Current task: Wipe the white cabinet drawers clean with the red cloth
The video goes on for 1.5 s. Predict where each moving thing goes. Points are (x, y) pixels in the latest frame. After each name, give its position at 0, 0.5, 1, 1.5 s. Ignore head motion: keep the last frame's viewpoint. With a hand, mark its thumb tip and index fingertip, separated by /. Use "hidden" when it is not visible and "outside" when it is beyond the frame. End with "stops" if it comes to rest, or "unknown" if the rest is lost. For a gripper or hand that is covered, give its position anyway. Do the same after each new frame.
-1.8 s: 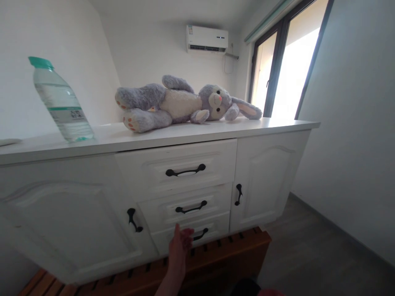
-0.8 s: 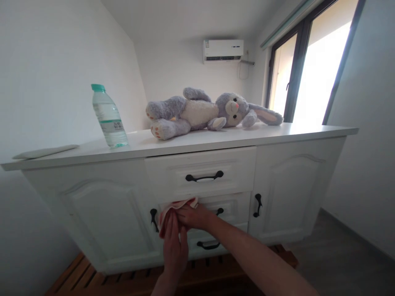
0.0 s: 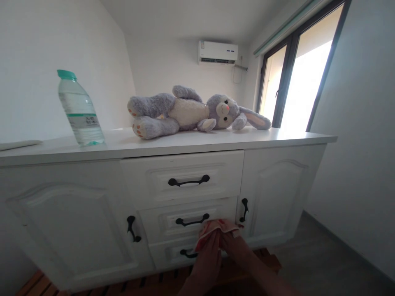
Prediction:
red cloth: (216, 230) (150, 241) (171, 220) (210, 227)
left hand: (215, 252)/(220, 233) (151, 257)/(155, 241) (174, 236)/(175, 219) (217, 239)/(222, 222)

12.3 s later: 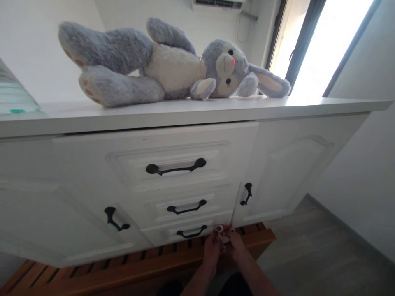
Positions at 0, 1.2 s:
red cloth: (222, 234) (184, 231)
left hand: (221, 234)/(222, 230) (184, 240)/(184, 229)

